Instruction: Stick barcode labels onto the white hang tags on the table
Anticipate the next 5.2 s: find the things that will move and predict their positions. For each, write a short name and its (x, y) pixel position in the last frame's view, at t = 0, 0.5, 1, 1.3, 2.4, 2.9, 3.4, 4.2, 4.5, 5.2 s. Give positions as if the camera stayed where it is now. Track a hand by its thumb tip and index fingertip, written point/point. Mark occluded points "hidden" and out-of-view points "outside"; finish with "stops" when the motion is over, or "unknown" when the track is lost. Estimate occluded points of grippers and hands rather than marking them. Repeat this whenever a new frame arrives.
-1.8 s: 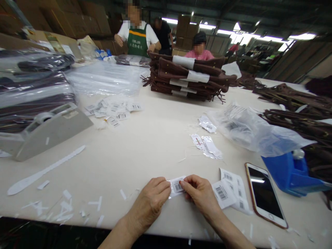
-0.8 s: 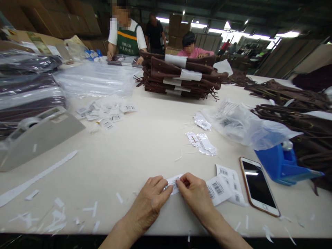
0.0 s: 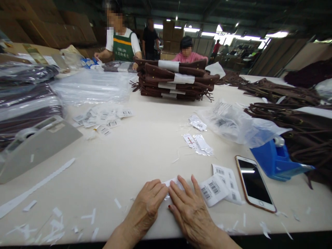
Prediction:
white hang tag in clear sleeve: (172, 183) (169, 185) (157, 191) (157, 191) (163, 198) (188, 161) (199, 123) stops
white hang tag in clear sleeve: (201, 142) (201, 142) (201, 142) (201, 142) (201, 142) (201, 142) (202, 142) (200, 144) (203, 142) (202, 175)
barcode sticker: (174, 185) (174, 185) (159, 193) (159, 194) hidden (198, 159) hidden hidden hidden hidden
left hand: (165, 196)/(170, 192) (162, 201)/(158, 183) (163, 196)/(161, 185) (163, 198)/(161, 185) (174, 204)/(170, 198) unknown
right hand: (175, 202)/(169, 187) (185, 191)/(182, 180) (176, 198)/(168, 190) (177, 198)/(169, 188) (178, 197)/(175, 188) (201, 152)/(201, 155) (211, 144)/(210, 141) (208, 146)/(206, 144) (212, 143)/(209, 145) (208, 169)/(208, 175)

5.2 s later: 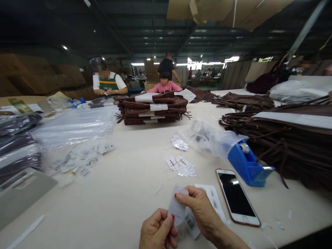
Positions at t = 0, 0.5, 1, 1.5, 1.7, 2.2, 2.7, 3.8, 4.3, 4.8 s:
white hang tag in clear sleeve: (178, 203) (174, 201) (161, 222) (153, 224) (153, 225) (153, 223) stops
small barcode label sheet: (192, 222) (192, 222) (192, 222) (192, 222) (192, 222) (192, 222) (190, 218) (198, 215) (199, 224) (192, 225)
left hand: (173, 214)/(172, 226) (171, 211)/(168, 203) (155, 224)/(153, 228) (132, 234)/(132, 237) (125, 236)/(126, 239) (139, 243)/(146, 230) (132, 236)/(145, 229) (198, 223)/(195, 226) (199, 229)/(199, 231) (196, 229)/(192, 231)
right hand: (177, 195)/(181, 202) (170, 204)/(169, 211) (164, 208)/(167, 214) (160, 210)/(162, 216) (160, 210)/(162, 216) (160, 209)/(161, 215) (198, 202)/(198, 202) (217, 218)/(204, 207) (202, 233)/(194, 222) (202, 228)/(194, 235)

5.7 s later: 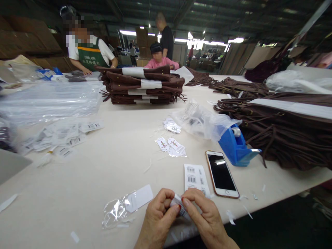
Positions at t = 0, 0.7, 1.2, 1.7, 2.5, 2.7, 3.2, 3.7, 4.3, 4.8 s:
small barcode label sheet: (179, 205) (178, 191) (176, 181) stops
barcode sticker: hidden (197, 218) (189, 231) (173, 212) (141, 197) (138, 200) (142, 193) (136, 194) (137, 193) (139, 192)
left hand: (181, 205)/(177, 204) (174, 194)/(175, 192) (180, 204)/(180, 219) (168, 211)/(162, 225) (120, 217)/(131, 207) (123, 218)/(132, 209) (122, 212)/(125, 196) (120, 215)/(120, 204) (122, 208)/(135, 202) (121, 212)/(122, 213)
right hand: (186, 202)/(183, 209) (208, 230)/(205, 196) (193, 238)/(194, 199) (178, 218)/(181, 207) (147, 193)/(149, 200) (143, 194)/(145, 201) (148, 189)/(150, 195) (142, 188)/(145, 193) (143, 188)/(145, 193) (146, 186)/(147, 191)

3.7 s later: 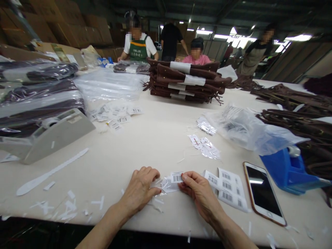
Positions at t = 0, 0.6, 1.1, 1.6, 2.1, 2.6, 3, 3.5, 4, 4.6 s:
barcode sticker: (177, 178) (177, 177) (180, 177) (179, 177) (178, 178) (174, 183) (174, 183) (174, 183) (176, 183) (174, 185)
left hand: (158, 191)/(159, 181) (161, 186)/(172, 185) (160, 188)/(161, 190) (167, 189)/(165, 190) (166, 190)/(166, 190) (165, 188)/(165, 192) (165, 189)/(165, 192) (164, 188)/(165, 191) (164, 190)/(166, 194) (163, 190)/(167, 190)
right hand: (184, 175)/(184, 180) (185, 175)/(184, 180) (187, 175)/(186, 179) (186, 175)/(186, 179) (186, 176)/(186, 181) (178, 178)/(180, 185) (178, 180)/(179, 186) (179, 180)/(179, 187) (182, 181)/(184, 181) (175, 201)/(173, 182)

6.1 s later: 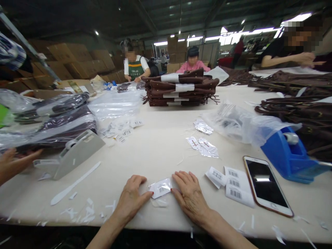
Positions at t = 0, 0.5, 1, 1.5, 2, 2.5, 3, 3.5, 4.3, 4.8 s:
white hang tag in clear sleeve: (161, 188) (164, 191) (181, 179) (199, 160) (203, 127) stops
white hang tag in clear sleeve: hidden hidden (207, 143) (207, 143) (207, 143) (205, 143) (200, 152) (193, 173) (181, 168) (192, 177)
barcode sticker: (164, 188) (166, 190) (184, 178) (203, 158) hidden hidden hidden hidden hidden hidden
left hand: (151, 191)/(148, 183) (153, 195)/(151, 196) (169, 187)/(169, 191) (163, 162)/(163, 160) (163, 162)/(163, 160) (163, 163)/(163, 161) (169, 164)/(165, 151) (186, 175)/(184, 181) (176, 172)/(175, 179) (187, 182)/(186, 192)
right hand: (174, 189)/(172, 177) (169, 192)/(166, 178) (185, 175)/(186, 175) (203, 154)/(203, 153) (210, 143)/(210, 141) (212, 150)/(208, 144) (209, 154)/(203, 153) (204, 165)/(200, 169) (198, 159)/(192, 163) (194, 170)/(196, 178)

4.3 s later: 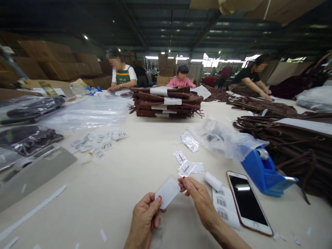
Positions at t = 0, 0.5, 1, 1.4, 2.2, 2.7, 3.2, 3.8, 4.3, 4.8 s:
white hang tag in clear sleeve: (168, 192) (179, 203) (180, 205) (172, 214) (170, 211) stops
small barcode label sheet: (213, 182) (213, 182) (213, 182) (213, 182) (213, 182) (212, 181) (212, 184) (187, 216) (184, 241) (187, 217)
left hand: (161, 196)/(161, 204) (173, 208)/(172, 221) (176, 205)/(177, 208) (165, 210)/(159, 220) (149, 214)/(157, 203) (150, 221)/(163, 216) (152, 220)/(163, 215) (183, 213)/(180, 221) (184, 222)/(180, 227) (191, 233)/(191, 228)
right hand: (185, 180)/(179, 184) (181, 193)/(183, 202) (183, 202)/(178, 211) (181, 202)/(184, 212) (178, 202)/(180, 212) (215, 186)/(213, 175) (217, 182)/(208, 182) (194, 210)/(184, 207) (191, 232)/(193, 235) (195, 214)/(197, 217)

